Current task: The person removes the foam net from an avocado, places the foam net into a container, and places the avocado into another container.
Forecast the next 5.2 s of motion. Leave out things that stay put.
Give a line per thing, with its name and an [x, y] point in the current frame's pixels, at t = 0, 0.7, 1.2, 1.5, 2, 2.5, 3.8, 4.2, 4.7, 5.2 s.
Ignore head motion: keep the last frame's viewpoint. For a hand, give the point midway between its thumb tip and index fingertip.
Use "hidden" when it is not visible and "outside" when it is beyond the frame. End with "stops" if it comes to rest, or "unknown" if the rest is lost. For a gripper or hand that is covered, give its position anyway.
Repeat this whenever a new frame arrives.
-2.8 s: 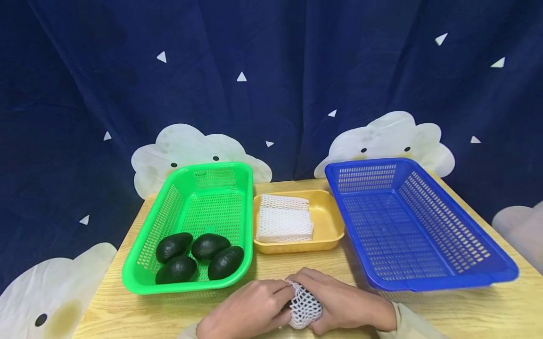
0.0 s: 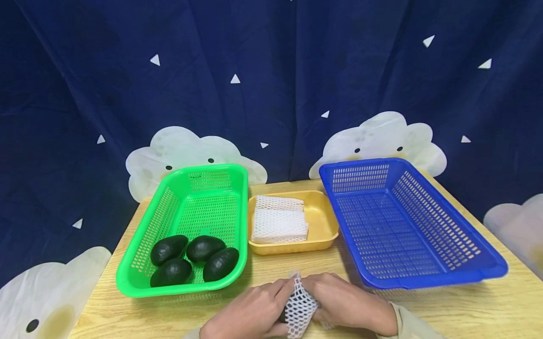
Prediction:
dark avocado: [291, 309] [290, 310] [290, 311] [290, 312] [287, 311] [284, 309] [273, 296] [270, 292] [264, 286] [257, 279]
left hand: [296, 300] [297, 303] [296, 305] [296, 307] [295, 305] [292, 301] [285, 292] [282, 288] [276, 281] [269, 275]

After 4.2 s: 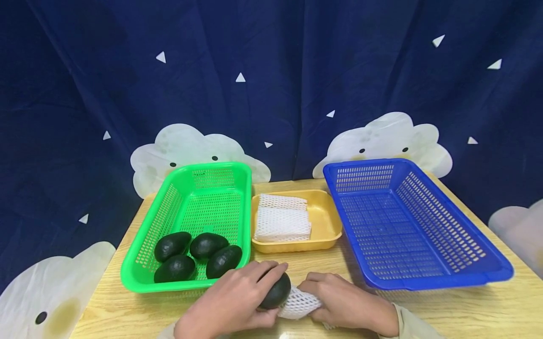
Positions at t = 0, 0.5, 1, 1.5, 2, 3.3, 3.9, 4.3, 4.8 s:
dark avocado: [272, 290] [267, 284] [260, 277] [253, 270] [245, 262] [233, 251] [226, 243] [223, 238] [214, 226]
left hand: [285, 287] [279, 280] [272, 273] [265, 266] [258, 258] [247, 246] [240, 240] [235, 236] [226, 225]

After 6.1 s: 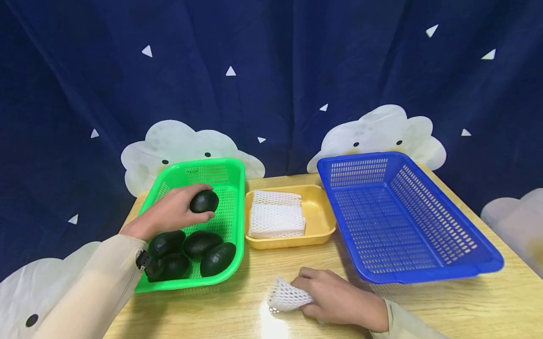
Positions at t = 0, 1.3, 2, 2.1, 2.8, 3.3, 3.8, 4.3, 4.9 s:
dark avocado: [204, 202] [225, 216] [225, 221] [225, 221] [216, 224] stops
left hand: [216, 203] [235, 219] [238, 221] [237, 221] [230, 216] [222, 212] [215, 206] [217, 208] [223, 216]

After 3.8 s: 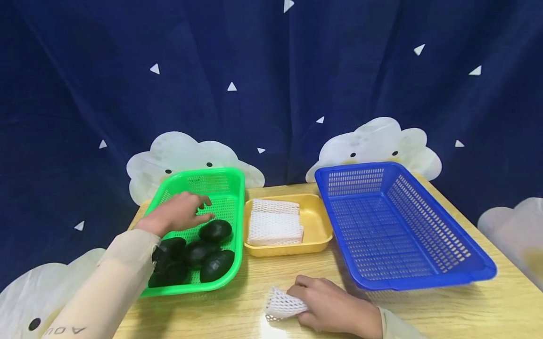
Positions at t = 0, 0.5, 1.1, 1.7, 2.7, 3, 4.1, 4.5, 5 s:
white foam net: [287, 305] [287, 305] [287, 305] [286, 305] [286, 307] [286, 308] [285, 302] [285, 300] [280, 292]
left hand: [215, 213] [218, 214] [223, 222] [232, 230] [251, 254] [262, 264] [272, 264] [268, 263] [258, 256]
right hand: [296, 307] [296, 307] [295, 307] [294, 307] [295, 308] [294, 308] [288, 302] [287, 300] [286, 289]

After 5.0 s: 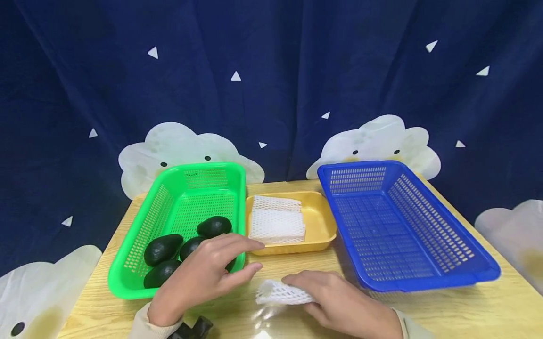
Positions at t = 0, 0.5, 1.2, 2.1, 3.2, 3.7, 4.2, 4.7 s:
white foam net: [285, 294] [296, 256] [294, 224] [282, 204] [276, 203] [280, 214] stops
left hand: [265, 258] [267, 261] [273, 263] stops
right hand: [292, 291] [309, 256] [309, 225] [298, 205] [291, 204] [298, 213] [296, 220] [294, 226]

